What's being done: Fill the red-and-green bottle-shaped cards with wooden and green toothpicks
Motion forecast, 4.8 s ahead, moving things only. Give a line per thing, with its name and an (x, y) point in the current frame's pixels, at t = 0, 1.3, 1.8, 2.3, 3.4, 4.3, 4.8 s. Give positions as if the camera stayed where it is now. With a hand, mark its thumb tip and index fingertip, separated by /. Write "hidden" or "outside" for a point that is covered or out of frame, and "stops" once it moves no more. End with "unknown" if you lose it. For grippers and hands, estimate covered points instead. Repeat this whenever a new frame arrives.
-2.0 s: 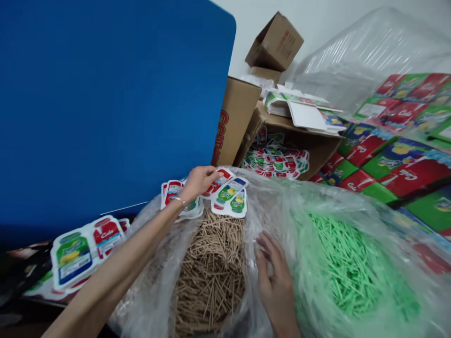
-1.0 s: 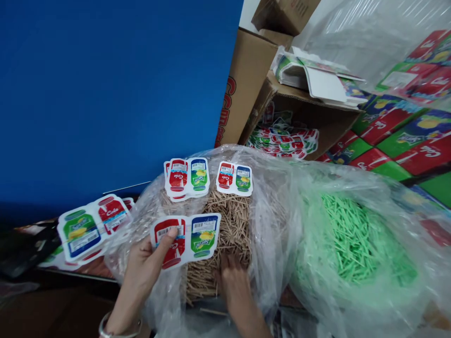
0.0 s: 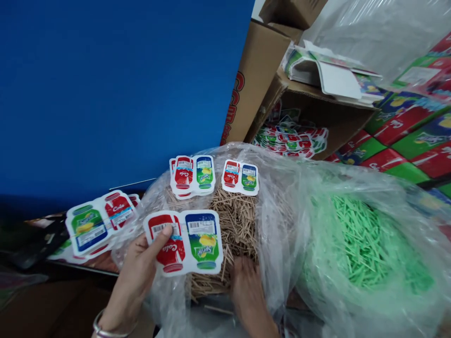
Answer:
red-and-green bottle-shaped card: (185, 242) (251, 287) (249, 286) (225, 270) (244, 311) (211, 260) (218, 247)
bunch of wooden toothpicks: hidden hidden hidden hidden (230, 251) (249, 252) (256, 257)
left hand: (175, 229)/(173, 228) (243, 256)/(252, 255) (240, 250)/(248, 247) (221, 242)/(225, 252) (232, 292)/(234, 300) (205, 248)/(201, 250) (217, 238)/(212, 240)

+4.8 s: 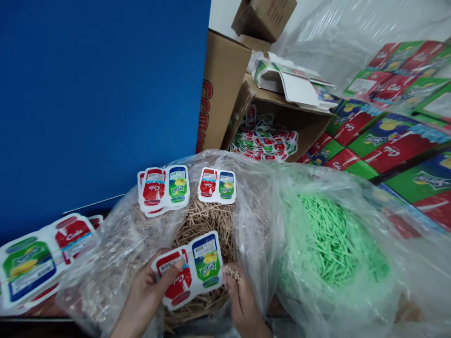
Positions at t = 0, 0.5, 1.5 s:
red-and-green bottle-shaped card: (190, 270) (196, 273) (202, 305)
bunch of wooden toothpicks: (233, 274) (229, 277) (220, 259)
left hand: (188, 261)/(184, 263) (189, 262)/(189, 266) (203, 280)/(209, 280)
right hand: (232, 277)/(220, 271) (229, 282)/(218, 276) (211, 263)/(199, 258)

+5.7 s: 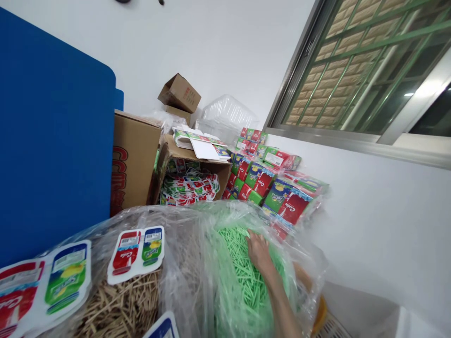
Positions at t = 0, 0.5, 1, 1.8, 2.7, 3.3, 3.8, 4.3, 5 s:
bunch of green toothpicks: hidden hidden (195, 335) outside outside outside outside outside outside
right hand: (249, 239)/(246, 232) (261, 259)/(255, 258) (190, 328)/outside outside outside outside outside unknown

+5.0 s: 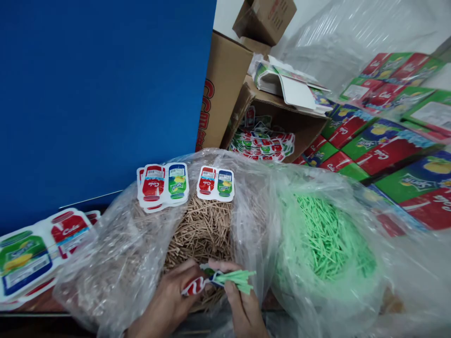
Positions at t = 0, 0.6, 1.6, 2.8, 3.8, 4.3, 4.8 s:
red-and-green bottle-shaped card: (204, 281) (198, 281) (199, 283) (196, 271) (165, 183) stops
bunch of green toothpicks: (236, 280) (223, 275) (216, 265) hidden hidden hidden hidden
left hand: (205, 280)/(203, 289) (204, 281)/(192, 293) (196, 285)/(202, 285) (195, 276)/(194, 264) (152, 175)/(148, 178) (199, 177)/(200, 167) (212, 168)/(209, 163)
right hand: (228, 281)/(220, 267) (230, 278)/(221, 269) (220, 273)/(214, 265) (206, 277)/(201, 268) (175, 178)/(174, 179) (223, 184)/(222, 178) (237, 190)/(231, 186)

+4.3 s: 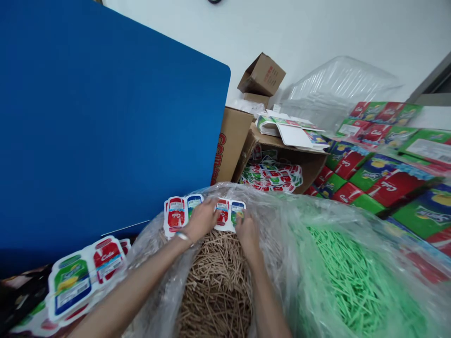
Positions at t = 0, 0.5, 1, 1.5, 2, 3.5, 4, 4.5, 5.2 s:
red-and-green bottle-shaped card: (229, 214) (233, 214) (244, 231) (171, 320) (163, 308) (235, 333) (212, 336) outside (196, 302)
bunch of wooden toothpicks: hidden hidden hidden hidden hidden hidden (231, 279) (223, 293) (241, 308)
left hand: (217, 209)/(217, 199) (228, 200)/(224, 195) (229, 220)/(226, 228) (169, 308)/(163, 330) (160, 295)/(158, 296) (232, 298)/(238, 302) (211, 302)/(211, 319) outside (195, 287)/(193, 294)
right hand: (238, 215)/(237, 209) (251, 221)/(246, 217) (250, 231)/(251, 218) (227, 326)/(215, 305) (224, 335)/(212, 308) unknown

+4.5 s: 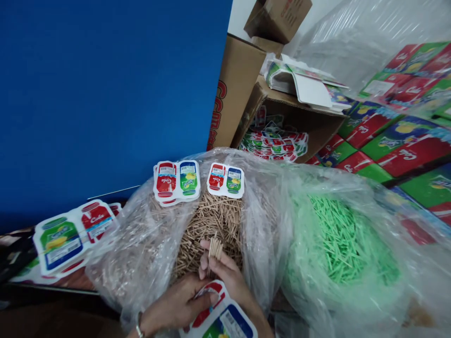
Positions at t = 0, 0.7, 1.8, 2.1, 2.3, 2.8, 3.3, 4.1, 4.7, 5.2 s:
red-and-green bottle-shaped card: (220, 315) (186, 263) (179, 259) (178, 258) (178, 263) (178, 266) (213, 288) (216, 272) (212, 274) (209, 269)
bunch of wooden toothpicks: (214, 253) (232, 264) (234, 260) (231, 251) (227, 249) (234, 247) (233, 246) (224, 251) (208, 252) hidden
left hand: (216, 293)/(208, 310) (186, 249)/(184, 254) (176, 245)/(175, 255) (178, 246)/(173, 261) (176, 248)/(174, 264) (176, 250)/(173, 265) (211, 273)/(209, 273) (209, 261)/(221, 265) (205, 258)/(204, 278) (200, 259)/(212, 257)
right hand: (212, 258)/(202, 246) (228, 267)/(219, 251) (230, 263)/(220, 255) (228, 252)/(219, 250) (225, 251)/(217, 251) (233, 241)/(226, 240) (231, 239)/(223, 238) (228, 254)/(225, 227) (213, 263)/(211, 234) (222, 269)/(212, 246)

